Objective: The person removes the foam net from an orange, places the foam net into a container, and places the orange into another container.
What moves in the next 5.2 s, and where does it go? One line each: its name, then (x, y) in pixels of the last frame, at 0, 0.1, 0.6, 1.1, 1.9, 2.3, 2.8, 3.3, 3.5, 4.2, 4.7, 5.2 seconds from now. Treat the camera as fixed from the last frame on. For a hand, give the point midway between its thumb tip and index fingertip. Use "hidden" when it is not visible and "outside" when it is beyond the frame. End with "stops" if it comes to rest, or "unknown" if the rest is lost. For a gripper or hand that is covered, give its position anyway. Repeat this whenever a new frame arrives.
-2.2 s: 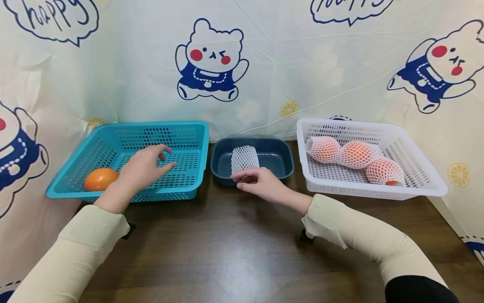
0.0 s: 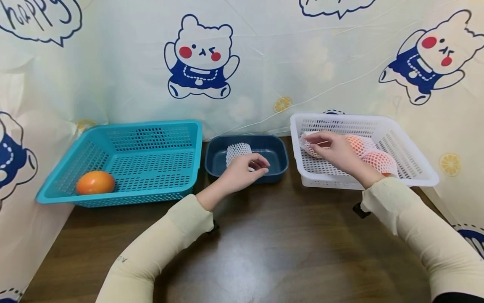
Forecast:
white foam net: (314, 145) (314, 145) (314, 145) (314, 145) (315, 144) (314, 142) (314, 144) (313, 146) (313, 147) (313, 155) stops
left hand: (261, 169) (265, 171) (283, 175) (290, 169) (293, 161) stops
right hand: (302, 143) (305, 142) (311, 140) (313, 137) (311, 140) (310, 140) (310, 142) (308, 144) (308, 146) (305, 154) stops

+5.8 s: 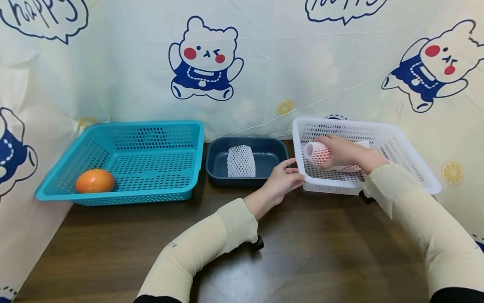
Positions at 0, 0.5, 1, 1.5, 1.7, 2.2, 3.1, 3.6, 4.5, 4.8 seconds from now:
orange: (323, 153) (324, 153) (324, 156) (323, 160) (321, 163) (308, 177) (274, 205) (263, 207) stops
white foam net: (320, 152) (321, 152) (321, 156) (321, 159) (320, 162) (306, 177) (273, 205) (262, 207) stops
left hand: (295, 168) (289, 169) (283, 170) (269, 171) (264, 174) (251, 177) (238, 183) (237, 184) (245, 195) (246, 198)
right hand: (309, 155) (309, 155) (308, 156) (306, 157) (304, 160) (290, 176) (258, 203) (250, 205) (251, 204) (253, 201)

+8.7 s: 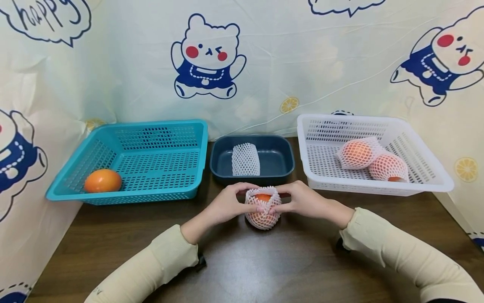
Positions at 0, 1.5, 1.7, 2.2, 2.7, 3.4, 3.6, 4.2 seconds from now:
left hand: (254, 198) (252, 199) (253, 199) (248, 199) (243, 199) (252, 204) (251, 205) (248, 209)

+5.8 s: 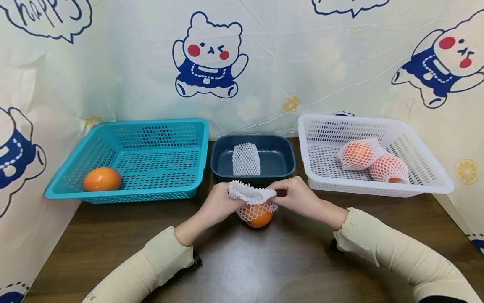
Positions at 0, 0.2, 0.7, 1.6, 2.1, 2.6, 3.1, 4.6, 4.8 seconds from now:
white foam net: (254, 200) (254, 198) (257, 193) (265, 163) (249, 149) (241, 150) (236, 153) (233, 159) (232, 158)
left hand: (242, 197) (247, 198) (256, 205) (256, 207) (256, 208) (256, 207) (260, 211) (262, 220) (262, 219)
right hand: (258, 198) (260, 196) (257, 195) (263, 170) (250, 154) (240, 153) (238, 148) (233, 167) (233, 165)

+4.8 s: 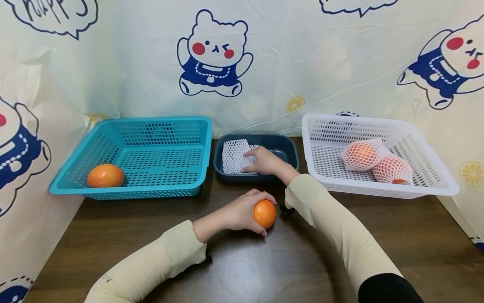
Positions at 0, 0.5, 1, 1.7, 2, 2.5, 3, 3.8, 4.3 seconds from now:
orange: (263, 214) (256, 209) (250, 201) (225, 184) (210, 175) (183, 159) (165, 158) (157, 161) (149, 165)
left hand: (264, 218) (257, 213) (251, 203) (229, 184) (213, 174) (187, 156) (167, 152) (158, 157) (150, 162)
right hand: (236, 164) (235, 162) (235, 158) (222, 161) (216, 166) (203, 172) (197, 174) stops

